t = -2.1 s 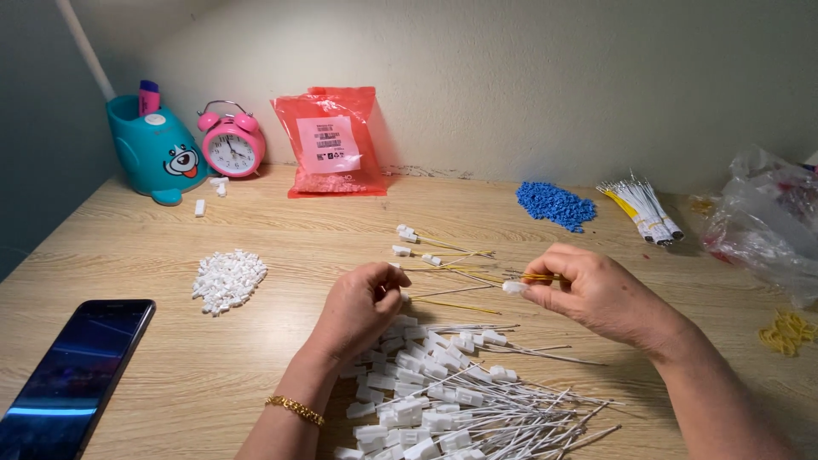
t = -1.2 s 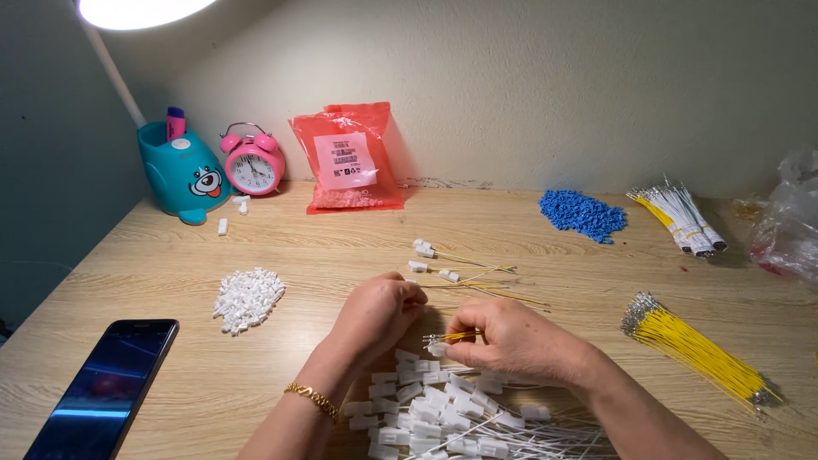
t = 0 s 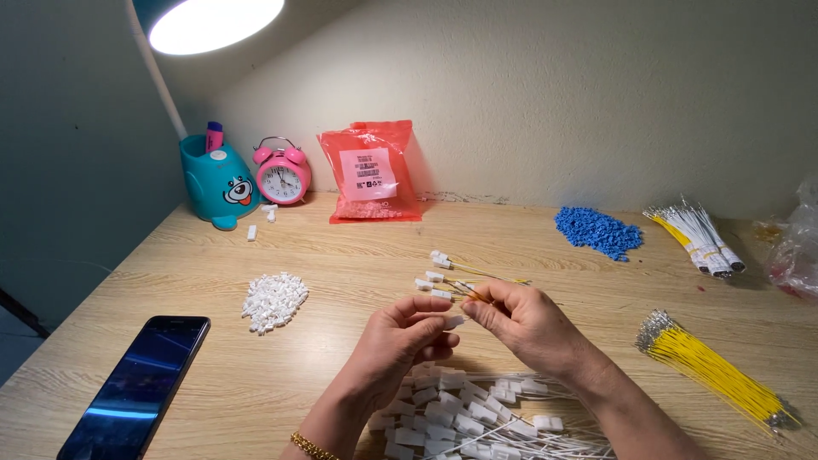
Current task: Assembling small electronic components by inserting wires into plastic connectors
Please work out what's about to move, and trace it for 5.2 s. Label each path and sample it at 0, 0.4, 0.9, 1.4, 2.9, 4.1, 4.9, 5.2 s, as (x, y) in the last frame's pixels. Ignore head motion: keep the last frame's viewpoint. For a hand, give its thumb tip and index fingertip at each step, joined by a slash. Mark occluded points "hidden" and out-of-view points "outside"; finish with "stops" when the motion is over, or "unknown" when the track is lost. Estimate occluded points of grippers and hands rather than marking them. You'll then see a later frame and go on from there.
small bunch of yellow wires: (478, 296) (475, 316) (480, 313) (499, 309) (480, 310) (493, 320) (492, 314) (495, 312)
left hand: (446, 320)/(448, 309) (454, 324)/(453, 312) (458, 322)/(459, 321) (436, 313)/(442, 303) (448, 310)/(452, 305) (457, 329)/(464, 311) (460, 320)/(468, 309) (460, 319)/(464, 317)
right hand: (466, 307)/(479, 326) (468, 326)/(465, 334) (472, 325)/(477, 341) (484, 320)/(484, 329) (473, 318)/(468, 317) (471, 336)/(478, 344) (478, 327)/(484, 347) (479, 320)/(473, 324)

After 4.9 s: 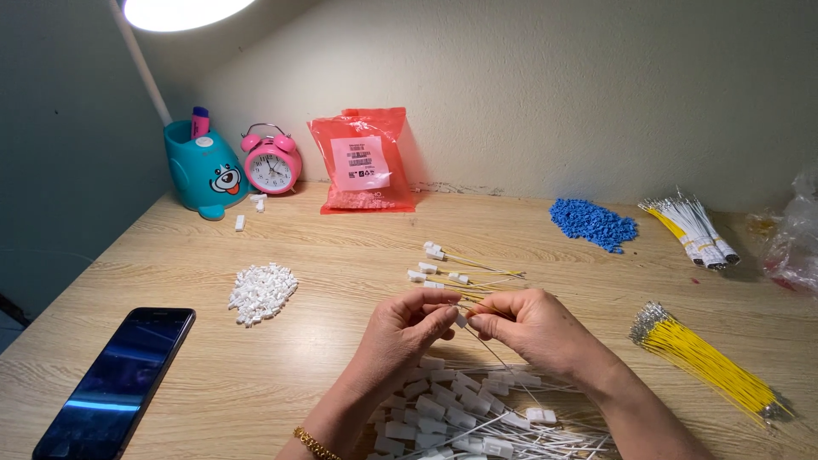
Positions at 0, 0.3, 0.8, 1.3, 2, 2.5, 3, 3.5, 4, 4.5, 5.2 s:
small bunch of yellow wires: (486, 305) (489, 303) (490, 296) (491, 302) (479, 302) (477, 290) (417, 436) (426, 393) (481, 303) (489, 297) (471, 301)
white connector with white wire: (460, 319) (461, 320) (442, 300) (450, 306) (452, 303) (443, 298) (435, 312) hidden hidden hidden hidden
white connector with white wire: hidden hidden hidden hidden hidden hidden hidden (392, 408) (454, 308) (441, 298) (441, 302)
left hand: (453, 311)/(462, 300) (454, 310)/(457, 308) (438, 301)/(443, 292) (438, 301)/(445, 297) (441, 295)/(446, 294) (440, 294)/(438, 286) (434, 302)/(437, 283) (426, 290)/(432, 280) (444, 301)/(451, 294) (435, 301)/(440, 291) (435, 305)/(438, 294)
right hand: (472, 319)/(477, 339) (473, 311)/(467, 316) (483, 304)/(486, 317) (479, 309)/(484, 320) (472, 304)/(474, 307) (475, 302)/(462, 300) (416, 449)/(420, 452) (424, 411)/(432, 409) (466, 313)/(469, 314) (481, 297)/(483, 303) (475, 302)/(479, 307)

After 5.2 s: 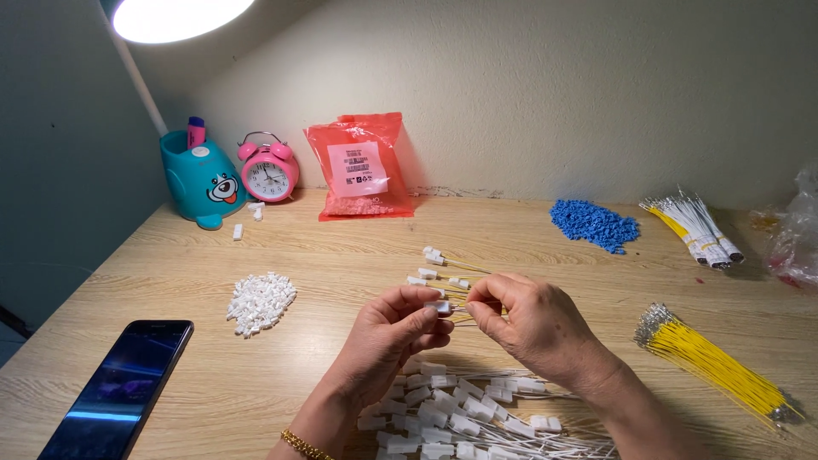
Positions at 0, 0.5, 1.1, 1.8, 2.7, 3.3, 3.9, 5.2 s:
left hand: (434, 311)/(437, 300) (439, 311)/(439, 299) (440, 310)/(442, 291) (417, 306)/(432, 291) (416, 340)/(444, 308) (440, 329)/(451, 322) (435, 328)/(442, 321) (442, 323)/(449, 310)
right hand: (474, 307)/(478, 312) (469, 309)/(472, 314) (457, 307)/(460, 309) (442, 372)/(446, 369) (437, 370)/(445, 373) (447, 323)/(453, 333) (658, 351)/(661, 340) (578, 308)/(574, 318)

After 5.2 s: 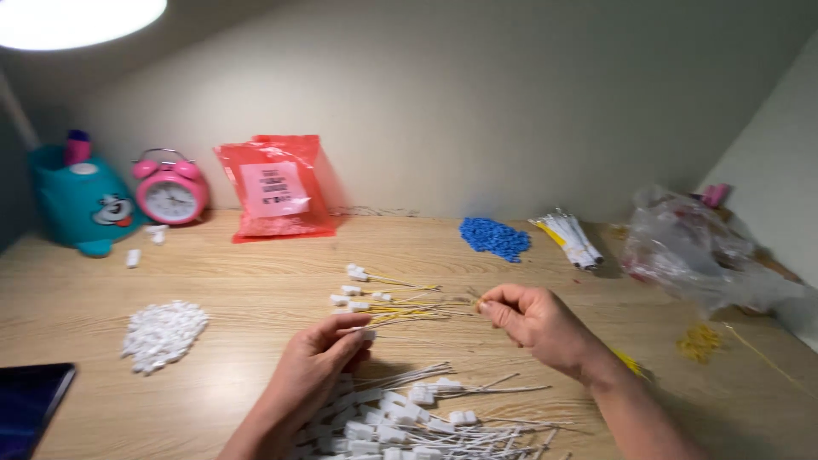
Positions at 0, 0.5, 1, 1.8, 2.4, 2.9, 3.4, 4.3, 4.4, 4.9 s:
small bunch of yellow wires: (483, 303) (385, 327) (393, 312) (402, 323) (408, 317) (406, 321) (392, 326) (385, 330) (384, 353) (489, 377)
white connector with white wire: (367, 335) (371, 338) (369, 342) (367, 339) (358, 329) (361, 330) (365, 335) (350, 350) stops
left hand: (365, 336)/(371, 323) (370, 334)/(372, 339) (367, 329)/(368, 340) (367, 331)/(370, 334) (349, 321)/(361, 324) (353, 321)/(365, 326) (358, 326)/(366, 333) (333, 331)/(333, 294) (335, 331)/(337, 294) (330, 340)/(346, 306)
right hand: (483, 309)/(481, 319) (387, 335)/(389, 346) (391, 320)/(394, 335) (388, 328)/(388, 339) (396, 328)/(399, 333) (393, 330)/(396, 330) (383, 333)/(386, 334) (385, 334)/(373, 333) (381, 363)/(371, 361) (478, 401)/(477, 385)

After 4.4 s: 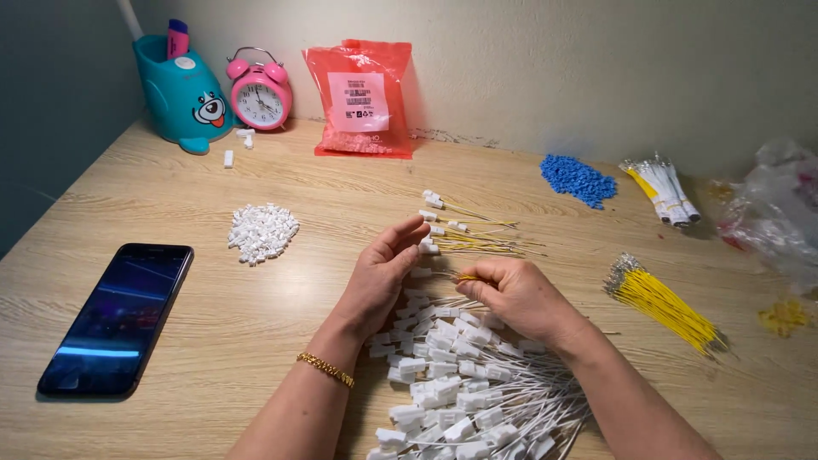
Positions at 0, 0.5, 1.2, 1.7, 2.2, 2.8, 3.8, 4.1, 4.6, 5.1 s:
small bunch of yellow wires: (467, 277) (563, 316) (557, 329) (513, 305) (478, 306) (544, 246) (480, 254) (490, 263) (491, 251) (502, 258)
white connector with white wire: hidden hidden hidden hidden (457, 318) (513, 246) (464, 264) (458, 266) (454, 268) (450, 252)
left hand: (419, 251)/(422, 216) (412, 258)/(432, 229) (426, 281)/(445, 272) (431, 291)/(448, 287) (435, 298)/(456, 296) (445, 269)/(458, 267) (459, 257)/(461, 248) (459, 255)/(459, 256) (456, 255)/(458, 260) (447, 251)/(447, 235)
right hand: (463, 286)/(453, 283) (549, 336)/(548, 321) (551, 342)/(548, 336) (505, 319)/(498, 313) (473, 317)/(479, 318) (534, 257)/(526, 260) (482, 260)/(476, 272) (479, 267)/(472, 262) (483, 256)/(478, 260) (484, 263)/(482, 259)

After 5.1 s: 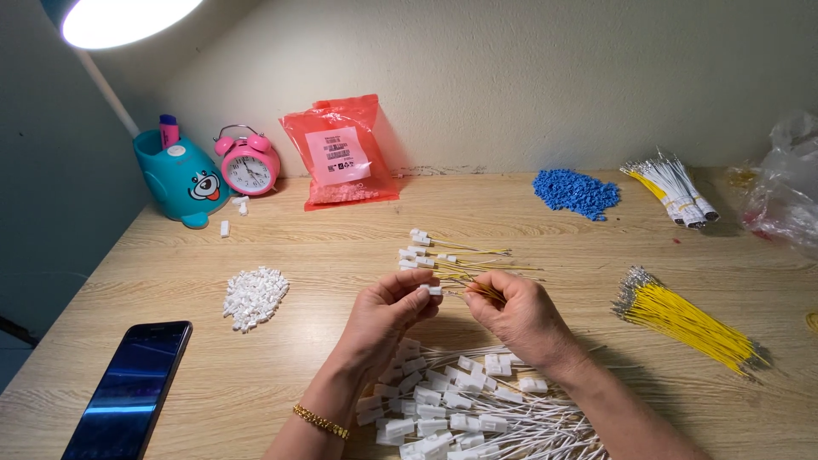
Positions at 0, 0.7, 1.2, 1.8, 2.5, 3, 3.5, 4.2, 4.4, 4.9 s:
small bunch of yellow wires: (486, 291) (483, 288) (480, 291) (460, 284) (527, 229) (544, 345) (504, 297) (463, 279) (469, 277) (472, 280)
white connector with white wire: hidden hidden hidden hidden (517, 358) (519, 358) (470, 309) (426, 289) (421, 284) (420, 284)
right hand: (468, 299)/(466, 295) (472, 297)/(470, 293) (472, 297)/(469, 293) (454, 293)/(451, 290) (511, 244)/(504, 247) (533, 363)/(535, 357) (493, 312)/(496, 318) (451, 285)/(452, 295) (459, 285)/(456, 287) (460, 289)/(460, 294)

